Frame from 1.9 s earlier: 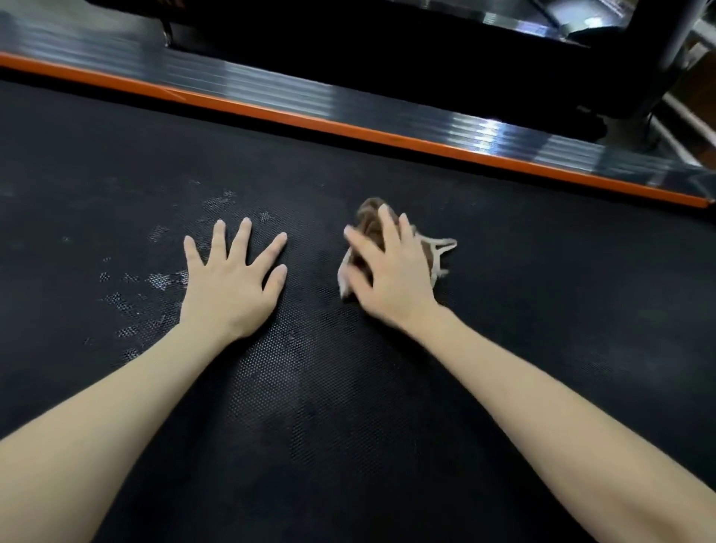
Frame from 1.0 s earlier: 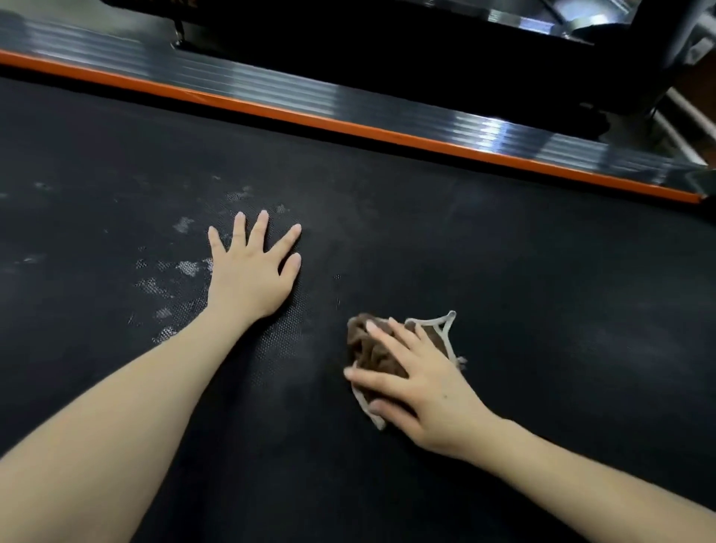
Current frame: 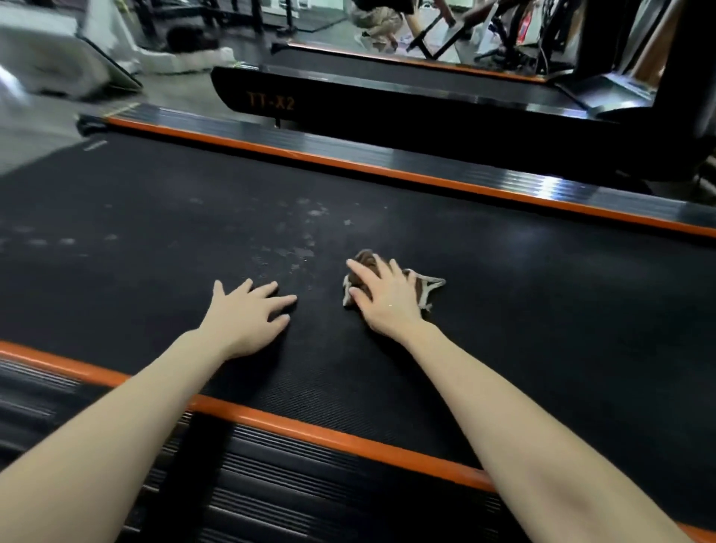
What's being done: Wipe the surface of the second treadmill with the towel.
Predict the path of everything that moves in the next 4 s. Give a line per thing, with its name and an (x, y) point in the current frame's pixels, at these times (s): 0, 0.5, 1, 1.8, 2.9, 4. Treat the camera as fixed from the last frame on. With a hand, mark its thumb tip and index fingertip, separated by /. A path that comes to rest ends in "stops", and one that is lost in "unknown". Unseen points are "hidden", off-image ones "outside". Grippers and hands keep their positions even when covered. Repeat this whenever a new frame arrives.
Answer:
brown towel with white trim: (383, 282) (373, 259) (374, 261) (360, 360) (341, 345) (326, 315)
left hand: (290, 309)/(296, 287) (250, 285)/(256, 259) (278, 263)/(288, 241) (284, 268)/(295, 250) (285, 270)/(295, 249) (285, 270)/(295, 256)
right hand: (353, 286)/(350, 257) (355, 266)/(348, 247) (364, 273)/(357, 256) (348, 375)/(343, 345) (324, 339)/(327, 328) (318, 333)/(312, 329)

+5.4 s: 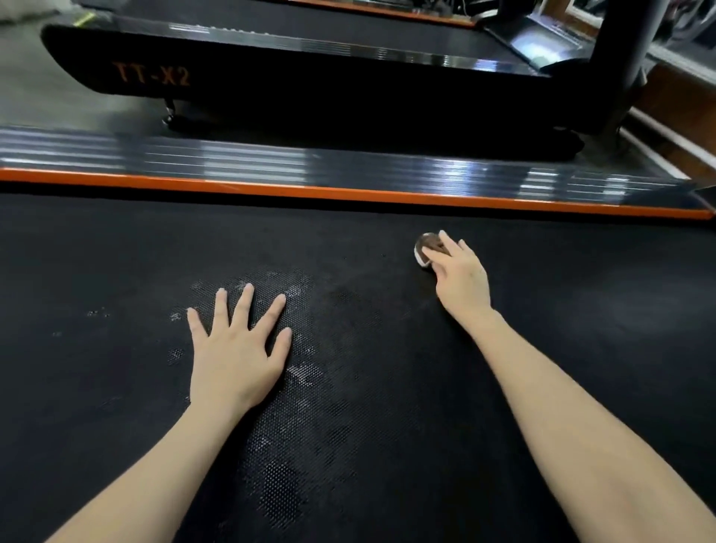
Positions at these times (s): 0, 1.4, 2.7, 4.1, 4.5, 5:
brown towel with white trim: (435, 252) (371, 218) (419, 298) outside outside outside
left hand: (288, 328)/(280, 292) (286, 334)/(277, 308) (286, 326)/(280, 290) (137, 493)/(139, 422) (162, 475)/(180, 404) (166, 471)/(180, 406)
right hand: (442, 270)/(426, 259) (354, 232)/(357, 212) (425, 299)/(422, 276) outside outside/(265, 538) outside/(269, 509)

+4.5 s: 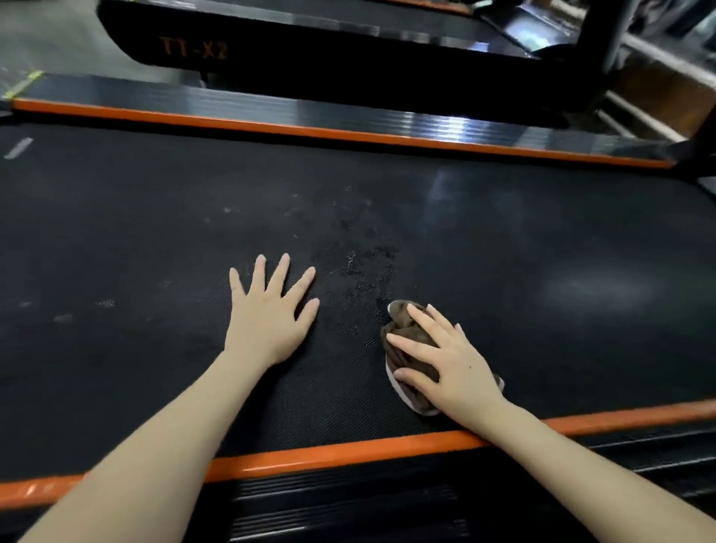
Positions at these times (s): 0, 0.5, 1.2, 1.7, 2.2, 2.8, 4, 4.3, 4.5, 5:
brown towel with white trim: (423, 356) (410, 347) (391, 331) (363, 327) (377, 304) (389, 270) (332, 190) (350, 169) (345, 173) (341, 299)
left hand: (318, 296)/(312, 264) (316, 297)/(310, 267) (316, 300)/(309, 271) (315, 298)/(309, 270) (317, 297)/(311, 269) (281, 244)/(275, 220) (282, 246)/(276, 228) (281, 247)/(275, 229) (282, 248)/(276, 229) (280, 244)/(275, 222)
right hand: (396, 364)/(387, 332) (376, 359)/(382, 325) (360, 362)/(354, 332) (345, 352)/(329, 337) (366, 310)/(352, 297) (371, 262)/(361, 246) (315, 179)/(307, 172) (342, 152)/(336, 148) (318, 162)/(323, 157) (319, 326)/(307, 308)

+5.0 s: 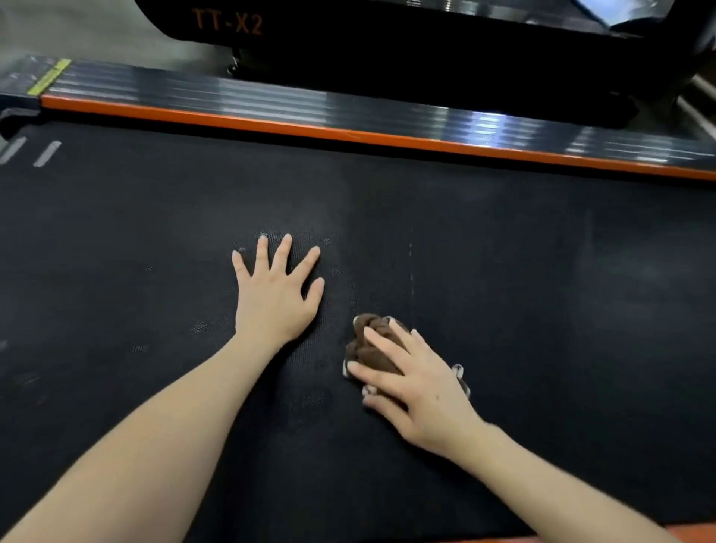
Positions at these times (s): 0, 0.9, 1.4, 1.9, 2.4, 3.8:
brown towel with white trim: (387, 356) (434, 422) (483, 455) (294, 470) (354, 372) (371, 311)
left hand: (319, 278)/(314, 248) (257, 375)/(262, 335) (254, 379)/(259, 336) (215, 354)/(220, 315) (216, 339)/(220, 306) (223, 294)/(224, 260)
right hand: (362, 389)/(349, 362) (399, 432)/(392, 400) (477, 481)/(451, 451) (288, 501)/(266, 483) (321, 406)/(317, 374) (357, 293)/(347, 301)

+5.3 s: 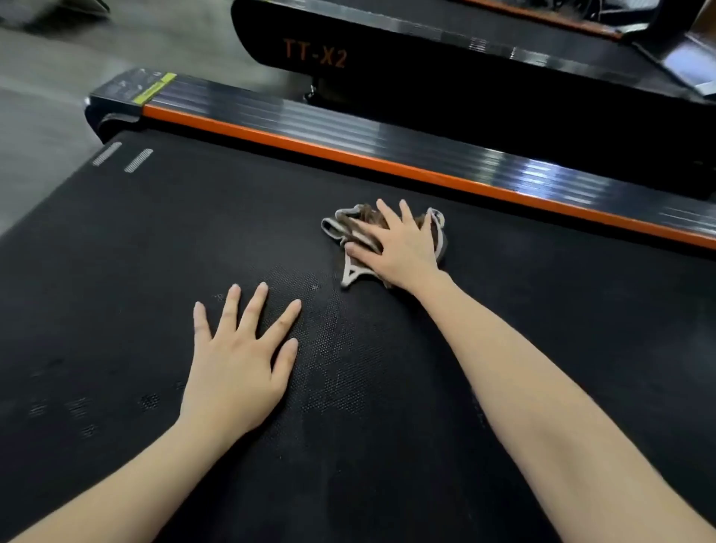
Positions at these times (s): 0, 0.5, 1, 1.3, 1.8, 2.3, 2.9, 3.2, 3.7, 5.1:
brown towel with white trim: (380, 240) (406, 221) (379, 522) outside outside (595, 473) (297, 456) (291, 454) (465, 401) (276, 403)
left hand: (292, 341)/(291, 308) (293, 339)/(290, 309) (292, 335)/(295, 297) (286, 331)/(276, 283) (235, 459)/(235, 404) (239, 415)/(250, 361) (208, 371)/(238, 322) (207, 370)/(238, 318) (189, 385)/(235, 321) (208, 370)/(237, 337)
right hand: (347, 246)/(353, 220) (384, 224)/(385, 211) outside outside outside/(365, 526) (604, 498)/(597, 454) (257, 489)/(293, 434) (251, 491)/(294, 424) (463, 418)/(455, 387) (236, 414)/(251, 357)

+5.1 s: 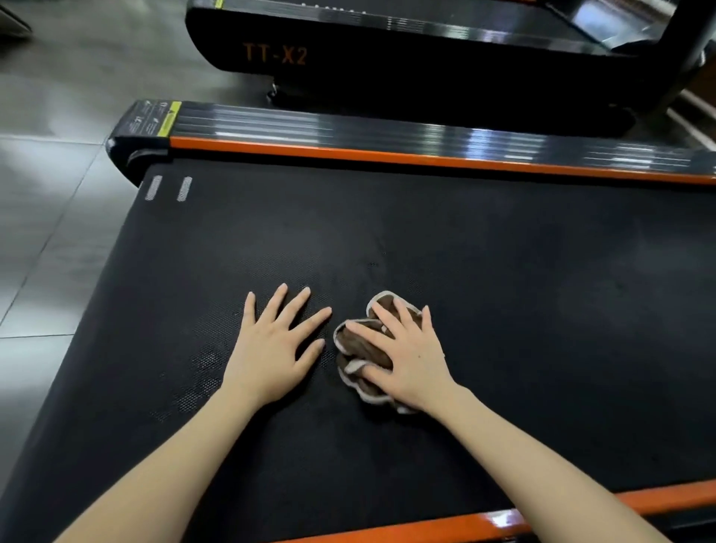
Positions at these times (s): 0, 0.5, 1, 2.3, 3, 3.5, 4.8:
brown towel with white trim: (378, 350) (349, 328) (347, 278) (350, 185) (334, 258) (335, 262) (390, 459)
left hand: (321, 340)/(325, 315) (285, 265)/(281, 238) (284, 264)/(281, 240) (282, 268)/(277, 249) (283, 264)/(281, 238) (284, 264)/(281, 239) (231, 377)/(237, 333)
right hand: (353, 364)/(347, 324) (323, 355)/(320, 329) (333, 295)/(328, 284) (342, 187)/(333, 182) (340, 246)/(348, 259) (295, 276)/(297, 255) (394, 500)/(373, 431)

